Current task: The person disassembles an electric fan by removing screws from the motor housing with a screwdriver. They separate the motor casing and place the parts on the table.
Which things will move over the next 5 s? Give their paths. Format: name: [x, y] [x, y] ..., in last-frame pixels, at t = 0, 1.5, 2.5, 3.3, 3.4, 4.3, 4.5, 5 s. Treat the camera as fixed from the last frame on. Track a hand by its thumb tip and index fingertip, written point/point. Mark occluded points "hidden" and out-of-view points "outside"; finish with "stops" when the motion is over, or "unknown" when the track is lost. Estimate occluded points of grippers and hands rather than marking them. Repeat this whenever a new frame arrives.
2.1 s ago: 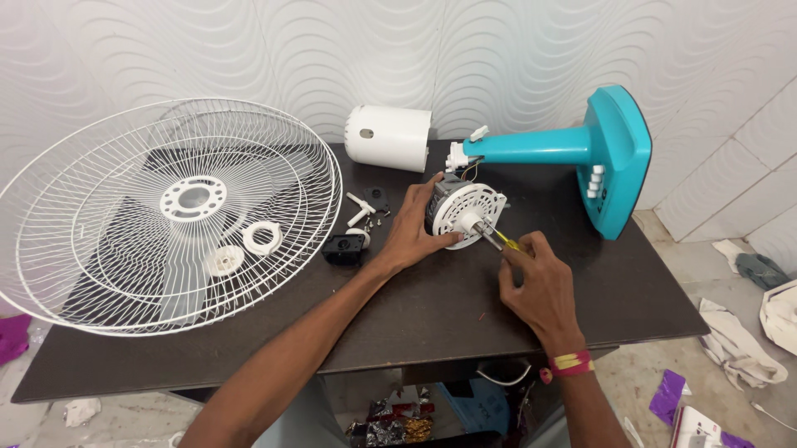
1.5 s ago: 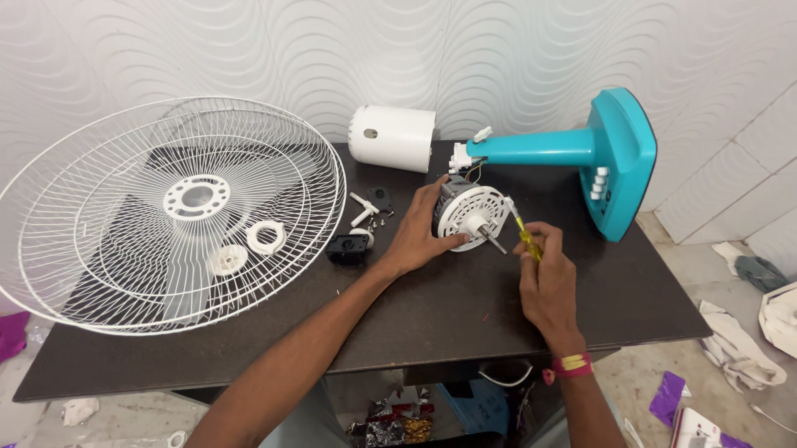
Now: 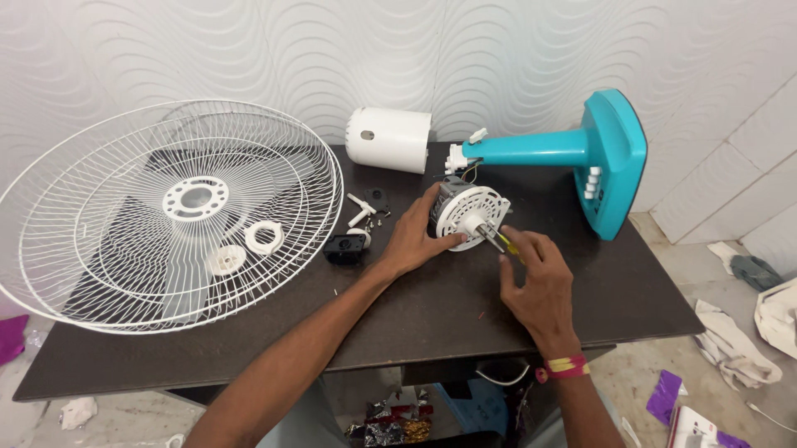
yellow-handled screwdriver: [507, 244] [511, 244] [515, 244] [517, 244] [517, 245] [514, 238] [516, 234] [514, 228]
left hand: [464, 240]/[436, 184] [464, 241]/[438, 184] [465, 240]/[438, 184] [464, 238]/[440, 183] [464, 238]/[439, 183] [457, 216]/[443, 184] stops
right hand: [507, 261]/[507, 232] [522, 247]/[525, 239] [519, 251]/[525, 245] [517, 252]/[526, 244] [517, 251]/[524, 245] [509, 238]/[526, 232] [508, 227]/[529, 223] [509, 227]/[530, 216]

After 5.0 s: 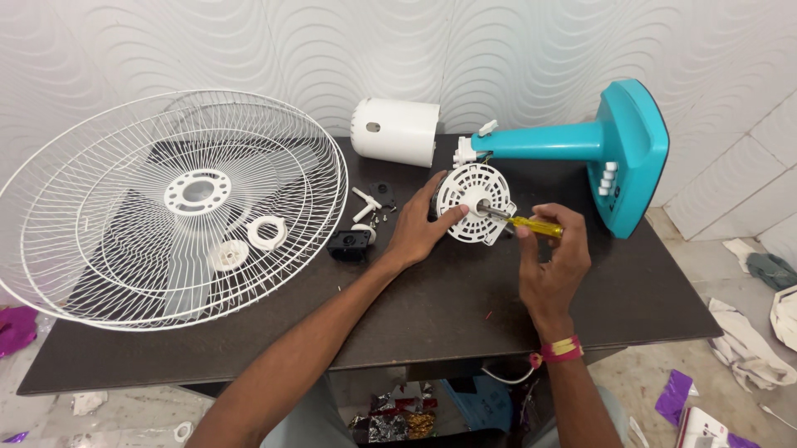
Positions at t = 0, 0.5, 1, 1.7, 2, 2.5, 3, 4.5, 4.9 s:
right hand: [521, 223]/[543, 211] [523, 222]/[546, 205] [537, 224]/[560, 201] [538, 224]/[554, 202] [532, 222]/[556, 205] [527, 228]/[555, 209] [535, 228]/[558, 203] stops

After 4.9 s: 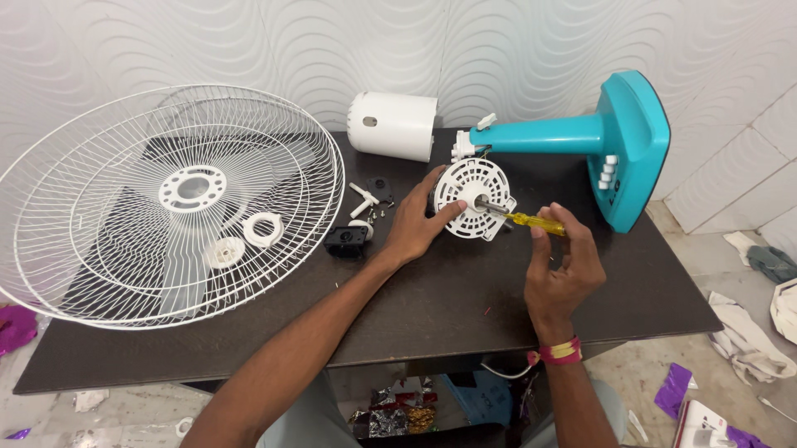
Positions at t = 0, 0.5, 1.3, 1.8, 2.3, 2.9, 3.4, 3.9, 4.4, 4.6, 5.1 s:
fan motor with round white slotted plate: [472, 198] [472, 198] [468, 197] [465, 199] [447, 183] [435, 179] stops
yellow-handled screwdriver: [528, 220] [529, 218] [526, 221] [519, 212] [498, 184] [472, 161] [480, 160] [481, 167] stops
left hand: [464, 206]/[441, 168] [464, 205]/[442, 168] [458, 199]/[439, 176] [454, 198]/[438, 177] [428, 179]/[431, 181] [414, 175]/[424, 184] [417, 176]/[427, 183] stops
right hand: [536, 223]/[556, 204] [541, 223]/[565, 195] [536, 223]/[557, 204] [533, 213]/[545, 193] [506, 182]/[516, 157] [455, 165]/[476, 117] [478, 166]/[507, 129] [469, 173]/[501, 144] [470, 175]/[498, 142] [471, 175]/[489, 143] [473, 175]/[497, 138]

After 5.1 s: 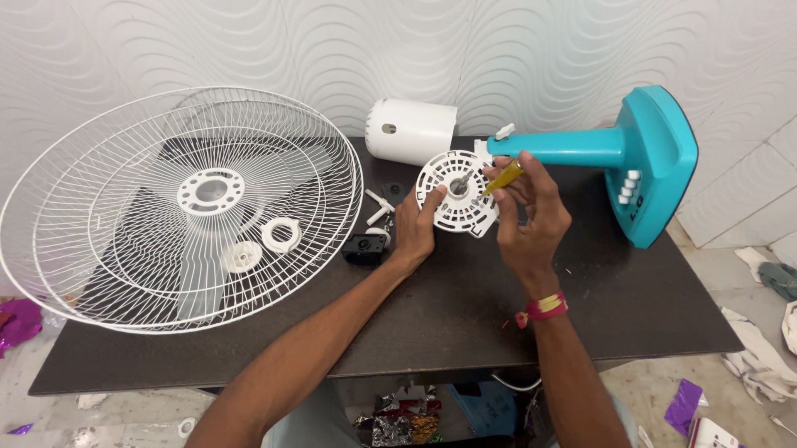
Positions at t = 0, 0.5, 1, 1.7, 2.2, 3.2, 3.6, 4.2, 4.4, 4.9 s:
fan motor with round white slotted plate: [457, 192] [458, 190] [458, 190] [460, 193] [458, 192] [461, 194] [466, 200] [470, 204] [474, 206] [460, 196]
yellow-handled screwdriver: [501, 179] [503, 180] [501, 176] [502, 183] [503, 183] [524, 184] [521, 180] [524, 182] [524, 184] [522, 189]
left hand: [439, 187]/[443, 186] [439, 186]/[445, 187] [439, 186]/[444, 184] [442, 188]/[445, 184] [440, 186]/[446, 189] [444, 190]/[446, 186] [451, 194]/[449, 189] [457, 199]/[450, 191] [461, 203]/[449, 189] [442, 191]/[442, 187]
right hand: [495, 187]/[523, 151] [495, 186]/[524, 151] [493, 185]/[522, 146] [489, 192]/[519, 156] [497, 188]/[522, 150] [501, 178]/[544, 144] [507, 181]/[548, 140] [506, 179]/[536, 146] [513, 185]/[531, 148] [528, 189]/[558, 148]

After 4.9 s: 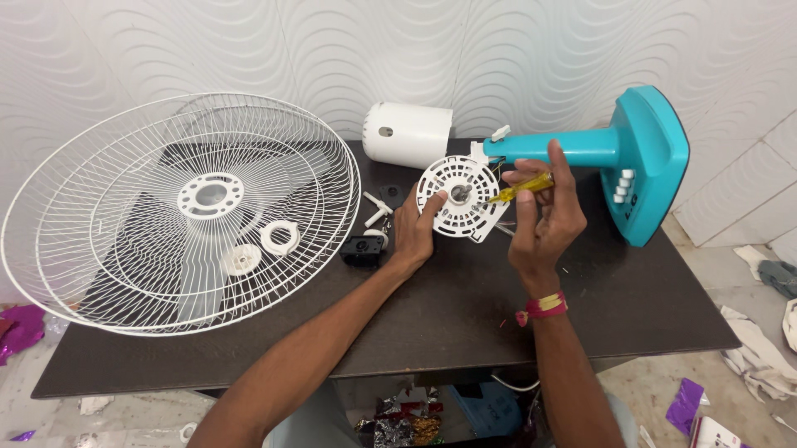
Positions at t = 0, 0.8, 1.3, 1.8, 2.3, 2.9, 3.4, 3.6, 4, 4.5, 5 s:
fan motor with round white slotted plate: [458, 197] [461, 199] [463, 202] [468, 206] stops
yellow-handled screwdriver: [518, 189] [520, 192] [519, 197] [516, 203] [520, 214] [519, 215] [518, 219] stops
left hand: [440, 192]/[440, 188] [443, 194]/[444, 189] [448, 195]/[447, 192] [454, 200]/[447, 189] stops
right hand: [524, 189]/[552, 148] [492, 188]/[542, 148] [509, 196]/[536, 161] [501, 202]/[536, 162] [496, 212]/[536, 178] [500, 211]/[540, 178] [519, 216]/[537, 188] [495, 227]/[533, 199] [501, 228]/[526, 207] [515, 225]/[528, 199] [515, 220]/[533, 195]

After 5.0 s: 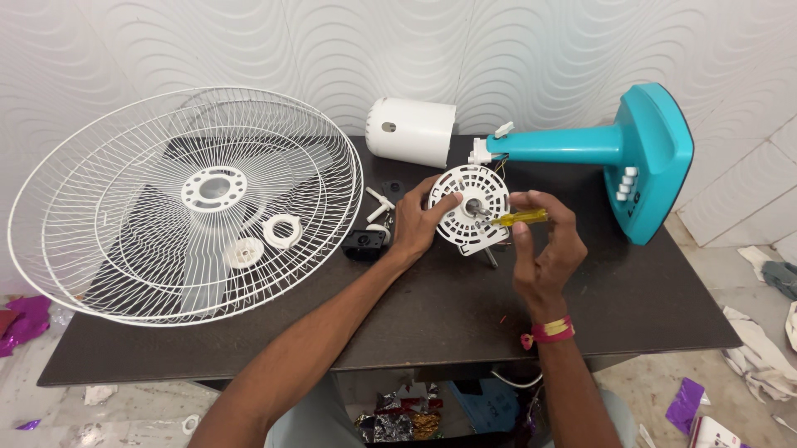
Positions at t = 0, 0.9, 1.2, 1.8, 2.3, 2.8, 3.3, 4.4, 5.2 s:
yellow-handled screwdriver: [516, 218] [522, 215] [516, 216] [517, 217] [517, 215] [587, 241] [502, 231] stops
left hand: [457, 197]/[449, 181] [458, 196]/[448, 181] [458, 196]/[448, 181] [457, 196]/[448, 181] [457, 196]/[449, 181] [458, 196]/[448, 181] [457, 196]/[449, 181] [464, 219]/[450, 178] [466, 223]/[449, 181]
right hand: [516, 216]/[534, 191] [513, 210]/[556, 176] [500, 219]/[537, 193] [492, 218]/[539, 182] [496, 215]/[534, 186] [564, 229]/[591, 208] [475, 225]/[487, 221] [482, 221]/[498, 213] [488, 221]/[502, 221]

